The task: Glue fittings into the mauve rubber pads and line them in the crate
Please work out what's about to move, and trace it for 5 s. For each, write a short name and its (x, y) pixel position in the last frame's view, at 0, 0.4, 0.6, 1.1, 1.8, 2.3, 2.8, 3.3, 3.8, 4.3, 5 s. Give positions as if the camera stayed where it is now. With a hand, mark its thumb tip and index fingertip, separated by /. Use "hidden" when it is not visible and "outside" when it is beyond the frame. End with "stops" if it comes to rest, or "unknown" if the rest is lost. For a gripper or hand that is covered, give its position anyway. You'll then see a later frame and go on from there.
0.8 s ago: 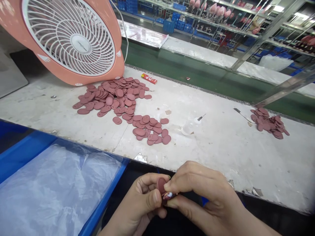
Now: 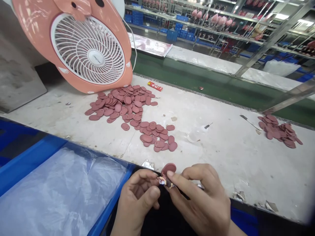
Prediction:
mauve oval rubber pad: (169, 170) (139, 166) (99, 163) hidden hidden hidden hidden hidden hidden hidden hidden
small multicolored fitting: (164, 182) (131, 174) (96, 167) (108, 161) hidden hidden hidden hidden hidden hidden hidden
translucent glue bottle: (196, 134) (196, 134) (196, 134) (196, 134) (196, 134) (197, 133) (206, 151) (200, 153) (199, 157) (197, 155) (197, 160)
mauve oval rubber pad: hidden hidden hidden hidden hidden hidden hidden hidden hidden (146, 146) (157, 155)
left hand: (160, 185)/(159, 177) (134, 173)/(130, 176) (101, 166)/(99, 167) (113, 157)/(109, 160) (103, 159)/(98, 157) (142, 139)/(143, 129) (146, 143)/(149, 140) (149, 142)/(150, 140) (149, 143)/(151, 140) (142, 139)/(143, 137) (155, 149)/(156, 150)
right hand: (175, 179)/(170, 173) (155, 188)/(148, 186) (175, 191)/(167, 196) (179, 181)/(173, 184) (191, 172)/(190, 170) (189, 135)/(191, 129) (196, 151)/(196, 145) (190, 154)/(190, 148) (189, 158)/(189, 152) (186, 156)/(186, 151) (182, 162)/(184, 153)

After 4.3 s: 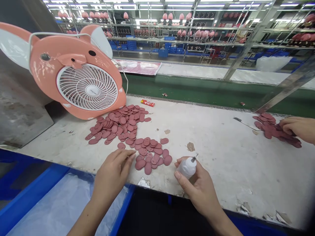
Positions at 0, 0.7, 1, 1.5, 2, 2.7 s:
translucent glue bottle: (187, 168) (184, 175) (180, 174) (183, 167) (183, 170) (194, 191)
mauve oval rubber pad: (140, 165) (149, 173) (161, 172) (163, 165) (163, 171) (176, 194)
left hand: (136, 158)/(138, 155) (146, 168)/(147, 168) (160, 172)/(161, 166) (162, 163)/(162, 158) (159, 167)/(165, 171) (174, 205)/(171, 187)
right hand: (176, 171)/(178, 165) (170, 178)/(173, 168) (163, 176)/(170, 169) (166, 164)/(171, 158) (168, 167)/(174, 164) (181, 184)/(182, 179)

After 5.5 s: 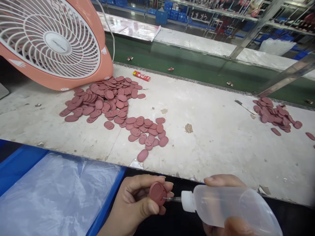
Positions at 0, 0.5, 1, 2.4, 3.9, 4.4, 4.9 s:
translucent glue bottle: hidden (236, 207) (232, 205) (198, 138) stops
mauve oval rubber pad: (157, 194) (157, 193) (158, 191) (157, 185) hidden hidden hidden
small multicolored fitting: (171, 69) (171, 69) (171, 69) (171, 69) (220, 72) outside (178, 204)
left hand: (162, 204)/(159, 180) (160, 203)/(158, 179) (161, 200)/(159, 178) (158, 195)/(157, 172) unknown

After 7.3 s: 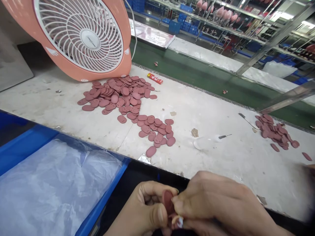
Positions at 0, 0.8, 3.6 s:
small multicolored fitting: (177, 222) (174, 200) hidden
mauve oval rubber pad: (151, 151) (151, 151) (151, 163)
left hand: (170, 211)/(176, 206) (167, 194)/(171, 193) (142, 171)/(154, 165)
right hand: (182, 227)/(177, 223) (179, 218)/(173, 194) (195, 144)/(199, 140)

